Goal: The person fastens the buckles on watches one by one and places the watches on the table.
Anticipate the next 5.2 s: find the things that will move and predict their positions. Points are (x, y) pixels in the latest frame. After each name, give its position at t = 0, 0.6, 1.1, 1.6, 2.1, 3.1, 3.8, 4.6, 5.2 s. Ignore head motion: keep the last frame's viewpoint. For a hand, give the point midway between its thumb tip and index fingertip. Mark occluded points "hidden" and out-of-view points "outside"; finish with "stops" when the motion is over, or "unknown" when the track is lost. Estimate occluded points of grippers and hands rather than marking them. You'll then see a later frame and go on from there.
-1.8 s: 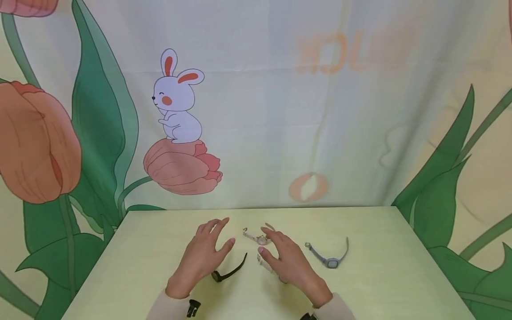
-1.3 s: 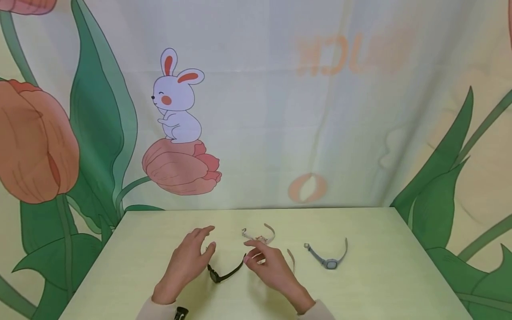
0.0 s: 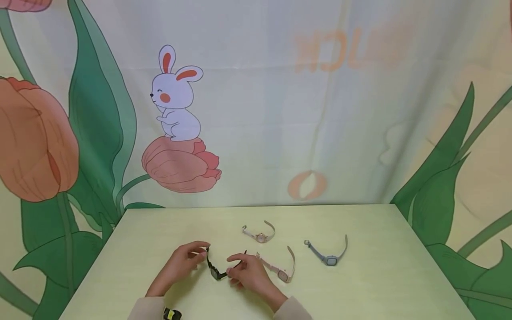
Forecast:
black wristwatch: (217, 275) (217, 274) (217, 275) (217, 275) (216, 275) (222, 268) (226, 263) (243, 255) (257, 251)
left hand: (208, 239) (208, 242) (207, 246) (205, 250) (207, 244) (211, 234) (216, 231) (228, 224) (239, 222)
right hand: (224, 254) (224, 258) (226, 262) (226, 261) (226, 261) (238, 239) (240, 234) (257, 224) (268, 220)

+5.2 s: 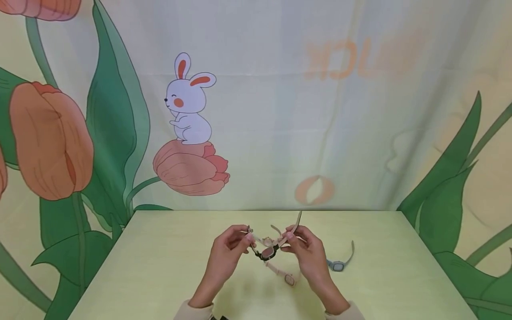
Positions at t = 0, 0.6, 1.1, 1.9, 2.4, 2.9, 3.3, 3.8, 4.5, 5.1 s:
black wristwatch: (268, 253) (275, 253) (275, 257) (277, 260) (276, 259) (276, 259) (274, 260) (273, 261) (272, 265) (272, 266)
left hand: (248, 225) (250, 222) (252, 224) (260, 229) (263, 231) stops
right hand: (276, 224) (287, 217) (284, 223) (281, 231) (275, 235) (273, 235) (274, 237) (273, 238) (273, 243) (271, 242)

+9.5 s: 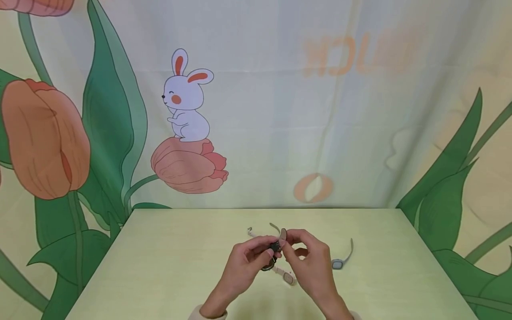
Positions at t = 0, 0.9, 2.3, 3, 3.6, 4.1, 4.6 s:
right hand: (272, 230) (275, 230) (271, 235) (270, 241) (272, 239) stops

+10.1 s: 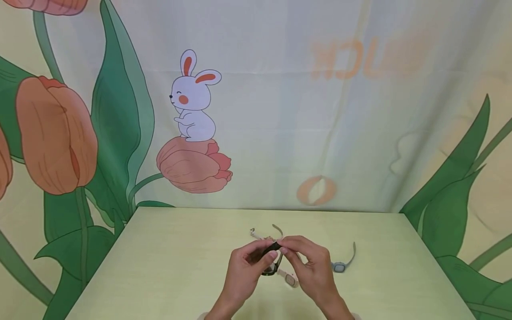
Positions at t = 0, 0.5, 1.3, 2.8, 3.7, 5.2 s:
left hand: (269, 238) (269, 235) (268, 235) (258, 242) stops

